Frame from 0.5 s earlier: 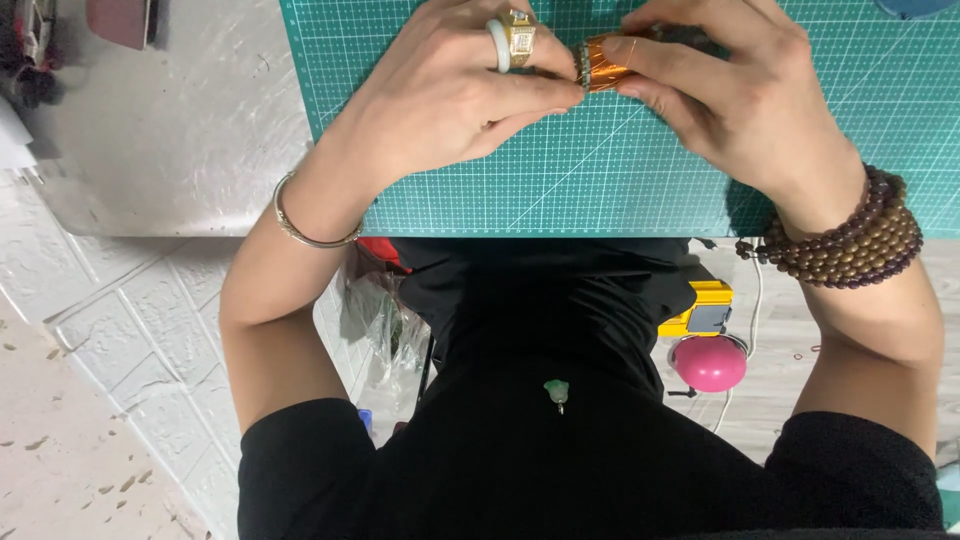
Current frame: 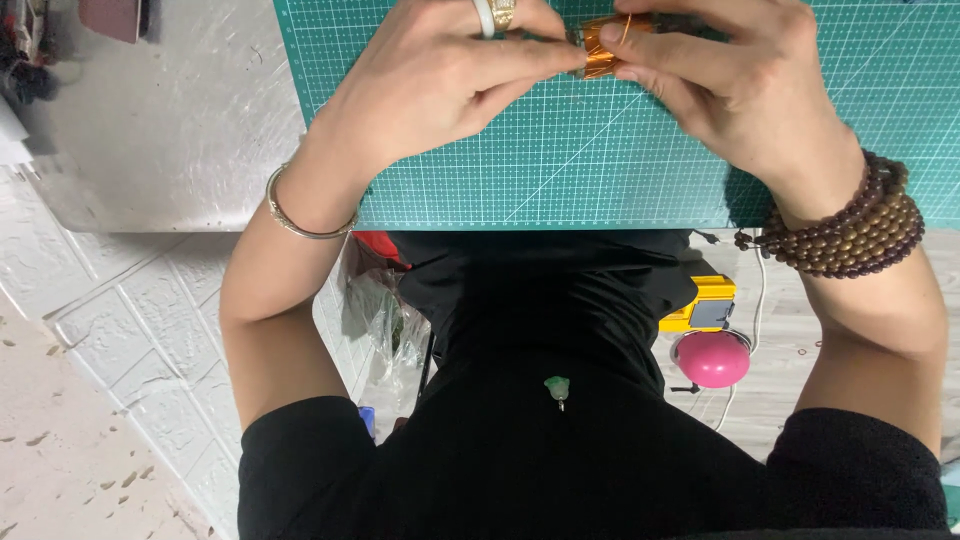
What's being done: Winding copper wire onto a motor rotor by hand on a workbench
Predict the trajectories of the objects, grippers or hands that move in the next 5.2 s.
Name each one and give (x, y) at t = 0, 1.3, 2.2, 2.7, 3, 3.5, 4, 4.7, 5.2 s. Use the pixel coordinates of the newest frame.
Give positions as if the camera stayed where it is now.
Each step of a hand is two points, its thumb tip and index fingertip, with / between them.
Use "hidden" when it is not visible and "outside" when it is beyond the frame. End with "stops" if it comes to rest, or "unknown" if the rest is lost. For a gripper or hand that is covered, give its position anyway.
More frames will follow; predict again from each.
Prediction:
left hand: (562, 56)/(579, 58) (530, 45)/(522, 56) (558, 51)/(573, 55) (571, 67)/(599, 31) (561, 59)/(594, 23) (579, 51)/(582, 37) (585, 62)/(578, 35) (573, 57)/(554, 62) (577, 60)/(566, 51)

